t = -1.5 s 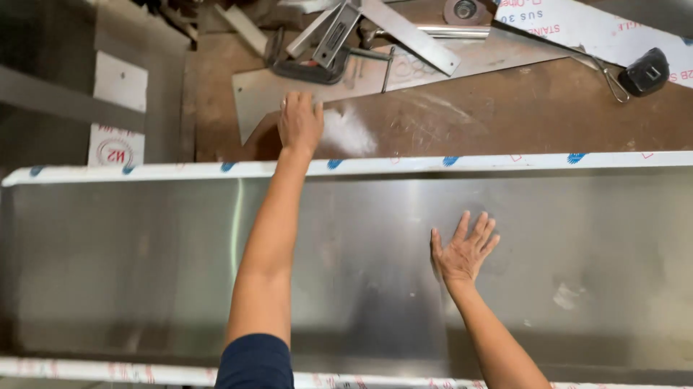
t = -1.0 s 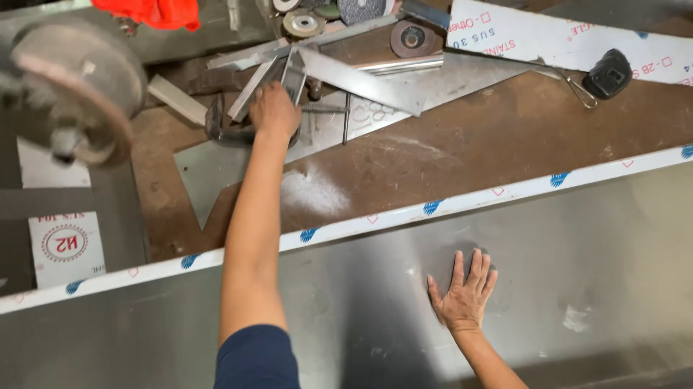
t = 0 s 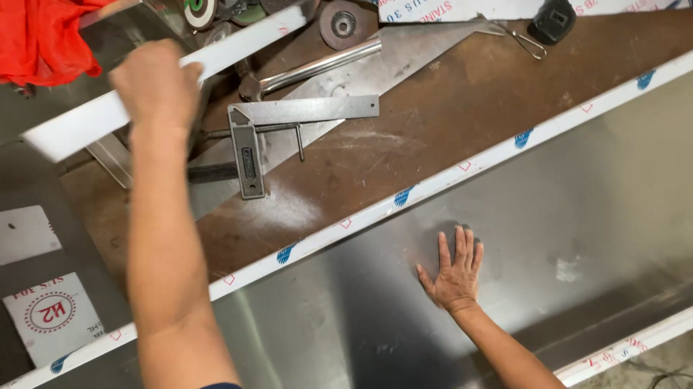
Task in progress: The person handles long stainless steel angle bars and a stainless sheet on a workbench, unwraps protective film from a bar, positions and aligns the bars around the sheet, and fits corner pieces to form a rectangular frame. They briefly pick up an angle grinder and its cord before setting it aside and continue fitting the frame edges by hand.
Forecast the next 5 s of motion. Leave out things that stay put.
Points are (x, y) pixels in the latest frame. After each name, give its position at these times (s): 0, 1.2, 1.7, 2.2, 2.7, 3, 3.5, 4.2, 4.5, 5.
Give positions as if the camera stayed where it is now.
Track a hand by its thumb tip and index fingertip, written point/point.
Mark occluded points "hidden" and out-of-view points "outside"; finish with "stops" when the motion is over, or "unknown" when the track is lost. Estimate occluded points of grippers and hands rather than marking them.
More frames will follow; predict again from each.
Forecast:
steel angle bar with white printed film: (173, 81) outside outside outside outside outside stops
left hand: (201, 66)/(176, 61) outside outside outside outside outside outside outside outside outside
right hand: (419, 267)/(444, 232) outside outside outside outside outside outside outside outside outside

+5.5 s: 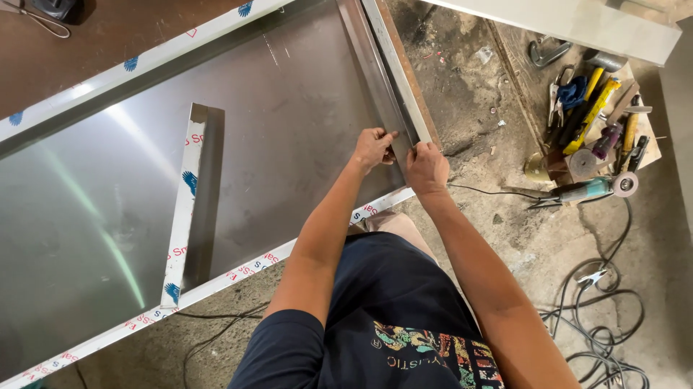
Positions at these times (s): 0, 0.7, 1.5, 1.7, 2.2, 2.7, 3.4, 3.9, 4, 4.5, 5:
bare stainless steel angle bar: (378, 81) (381, 84) (405, 72) (396, 69) (400, 88) (400, 85) (407, 81) (412, 80) (413, 80) (419, 78) (421, 79)
left hand: (396, 132)/(391, 144) (388, 129)/(383, 141) (405, 117)/(395, 135) (400, 116)/(389, 132) (406, 134)/(404, 127) (407, 129)/(406, 124) (407, 127)/(406, 120) (409, 129)/(408, 120) (409, 128)/(408, 119) (409, 117)/(407, 113) (411, 118)/(409, 112)
right hand: (408, 151)/(416, 153) (461, 171)/(464, 171) (452, 193)/(453, 193) (450, 195)/(450, 196) (449, 189)/(449, 191) (444, 190)/(444, 191) (436, 183)/(442, 176) (442, 181)/(444, 179) (442, 181)/(445, 179) (436, 189)/(436, 189) (430, 178)/(430, 186)

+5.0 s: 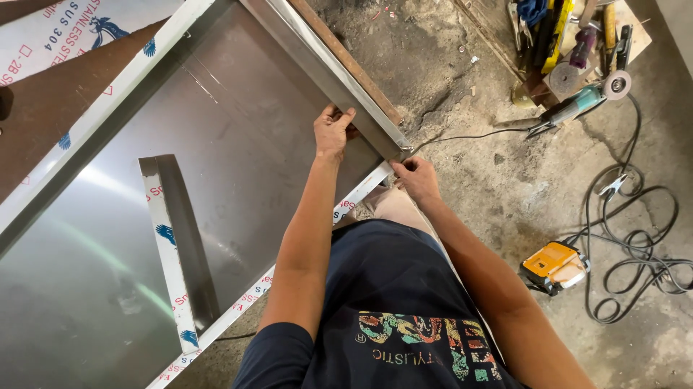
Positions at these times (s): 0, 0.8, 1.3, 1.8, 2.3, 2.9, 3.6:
bare stainless steel angle bar: (322, 76) (351, 66) (389, 53) (306, 112) (253, 59) stops
left hand: (352, 108)/(350, 103) (357, 111)/(352, 106) (365, 106)/(360, 105) (318, 124)/(311, 128) (97, 183)/(108, 194) (32, 109)/(17, 111) (46, 144)/(48, 151)
right hand: (393, 163)/(397, 170) (400, 171)/(402, 175) (450, 147)/(445, 150) (405, 134)/(403, 130) (303, 130)/(298, 122) (317, 186)/(326, 146) (282, 171)/(293, 161)

